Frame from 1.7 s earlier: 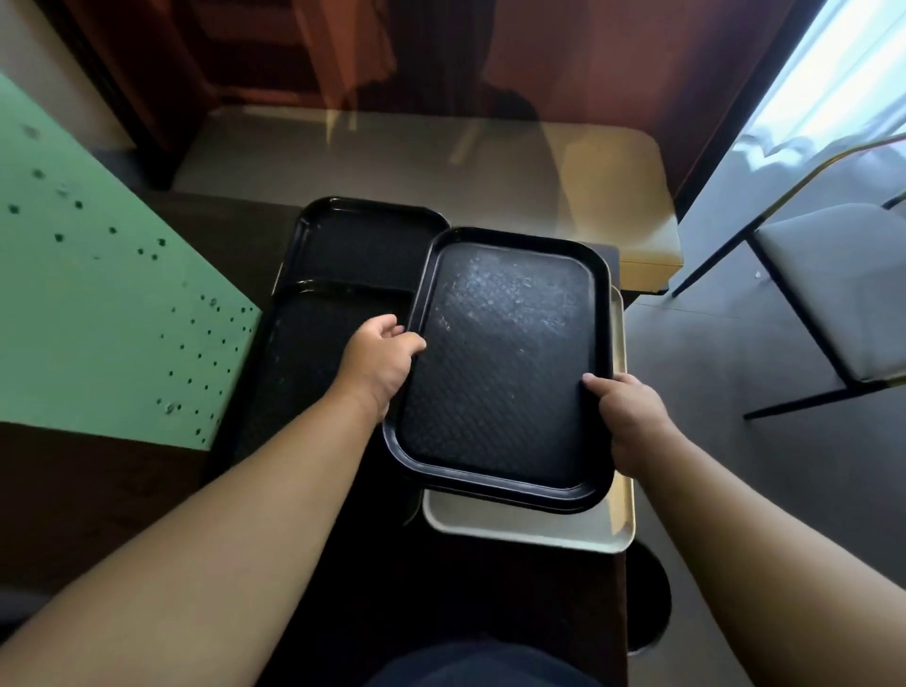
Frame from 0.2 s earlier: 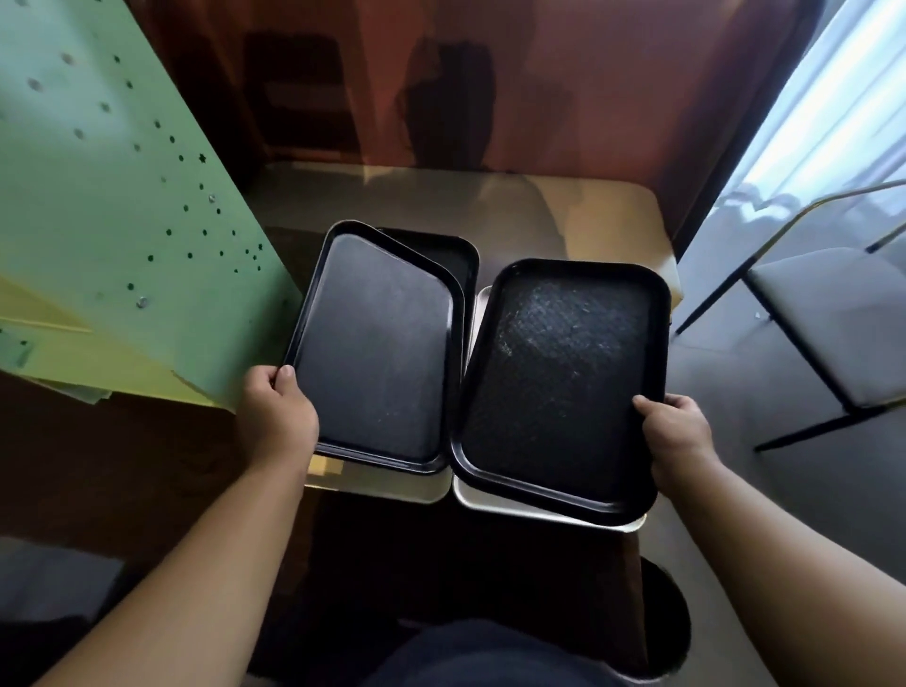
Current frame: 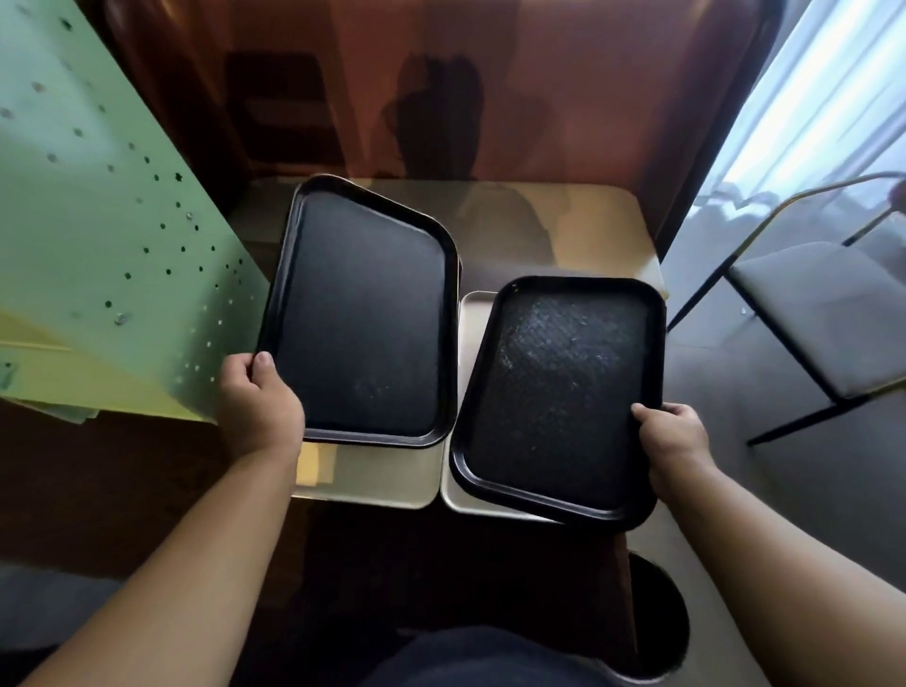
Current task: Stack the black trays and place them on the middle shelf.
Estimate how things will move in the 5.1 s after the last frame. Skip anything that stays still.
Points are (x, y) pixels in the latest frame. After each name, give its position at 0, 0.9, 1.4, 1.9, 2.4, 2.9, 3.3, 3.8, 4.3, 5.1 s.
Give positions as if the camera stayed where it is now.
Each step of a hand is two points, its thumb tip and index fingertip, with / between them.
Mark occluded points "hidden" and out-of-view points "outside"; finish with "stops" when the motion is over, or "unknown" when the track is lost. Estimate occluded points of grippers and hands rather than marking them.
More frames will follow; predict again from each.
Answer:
black tray with whitish scuffs: (562, 397) (598, 395) (572, 336) (461, 465) hidden hidden hidden hidden hidden hidden
black textured tray: (365, 319) (481, 351) (452, 344) (411, 336) (366, 315) (376, 313) (376, 314) (386, 333) (365, 272) hidden
left hand: (255, 354)/(264, 359) (354, 374)/(368, 376) (330, 354)/(347, 366) (312, 372)/(308, 361) (308, 367)/(272, 340) (329, 371)/(299, 345) (334, 362)/(305, 342) (301, 364)/(303, 340) (269, 301)/(235, 277) unknown
right hand: (630, 406)/(640, 405) (600, 385)/(591, 388) (570, 352)/(555, 359) (484, 339)/(477, 352) (438, 331)/(428, 325) (430, 340)/(443, 328) (431, 319)/(447, 336) (458, 312)/(458, 319) (494, 264)/(467, 277) unknown

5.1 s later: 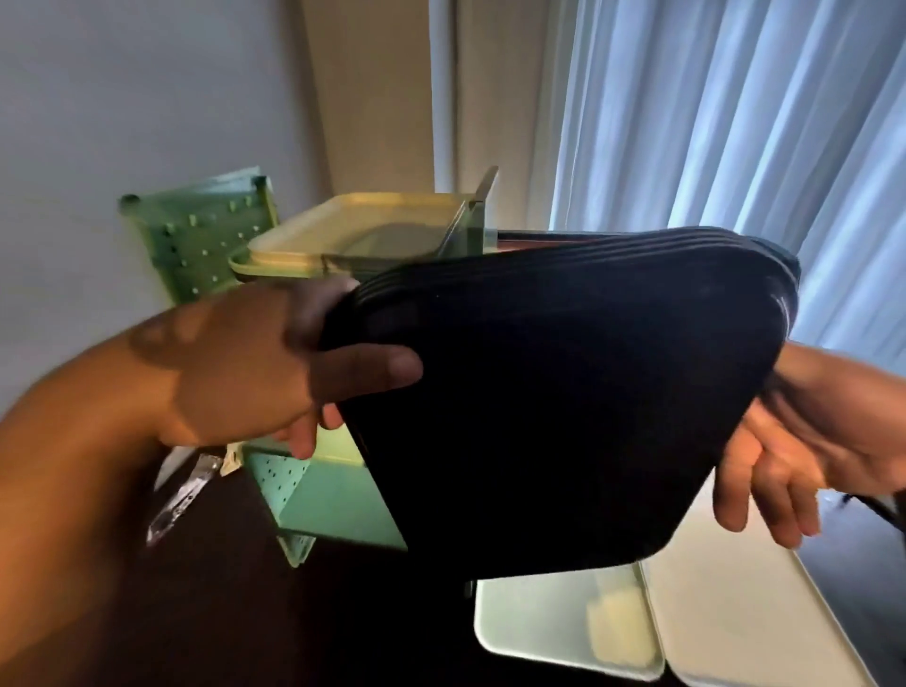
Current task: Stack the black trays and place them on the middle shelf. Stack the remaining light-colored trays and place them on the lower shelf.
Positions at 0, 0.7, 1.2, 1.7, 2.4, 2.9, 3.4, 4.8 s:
black textured tray: (545, 397) (265, 252) (277, 379) (358, 423) (373, 409) (393, 376) (390, 370) hidden
cream tray: (743, 595) (743, 595) (743, 595) (743, 595) (743, 595) (743, 595) (743, 595) (731, 559)
left hand: (425, 375)/(404, 347) outside (137, 442)/(114, 367) (268, 515)/(262, 465) (287, 474)/(282, 436) (311, 449)/(309, 413) (315, 436)/(310, 401) (691, 634)/(675, 610)

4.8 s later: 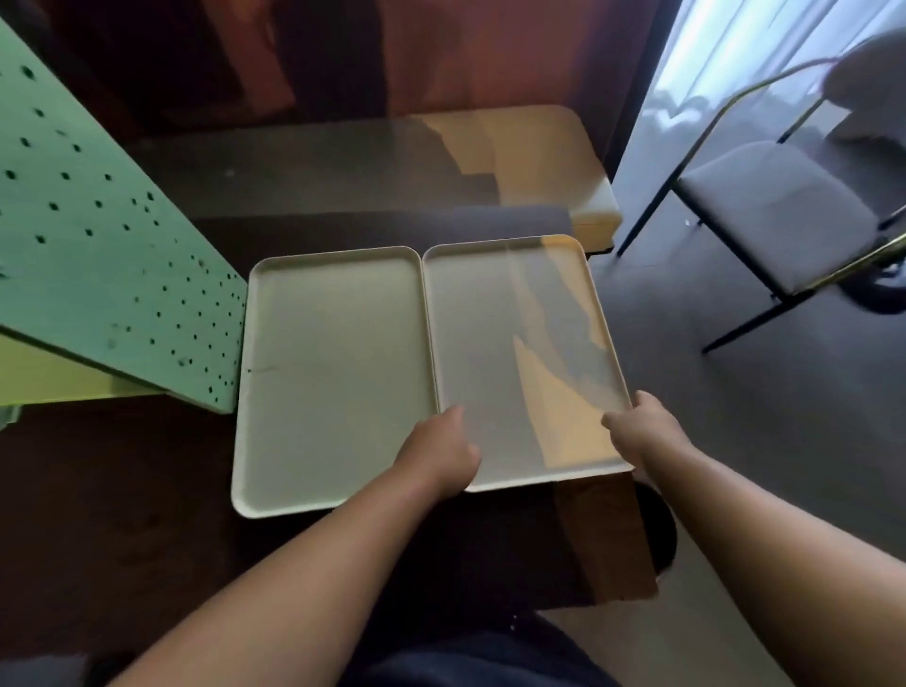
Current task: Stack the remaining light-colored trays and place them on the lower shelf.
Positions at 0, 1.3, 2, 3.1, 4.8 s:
cream tray: (521, 357) (336, 343) (297, 362) outside hidden
left hand: (462, 446)/(459, 417) (244, 446)/(257, 436) (230, 481)/(238, 451) outside/(26, 319) unknown
right hand: (611, 415)/(628, 405) (459, 375)/(460, 406) (431, 419)/(438, 415) (456, 220)/(438, 265) outside

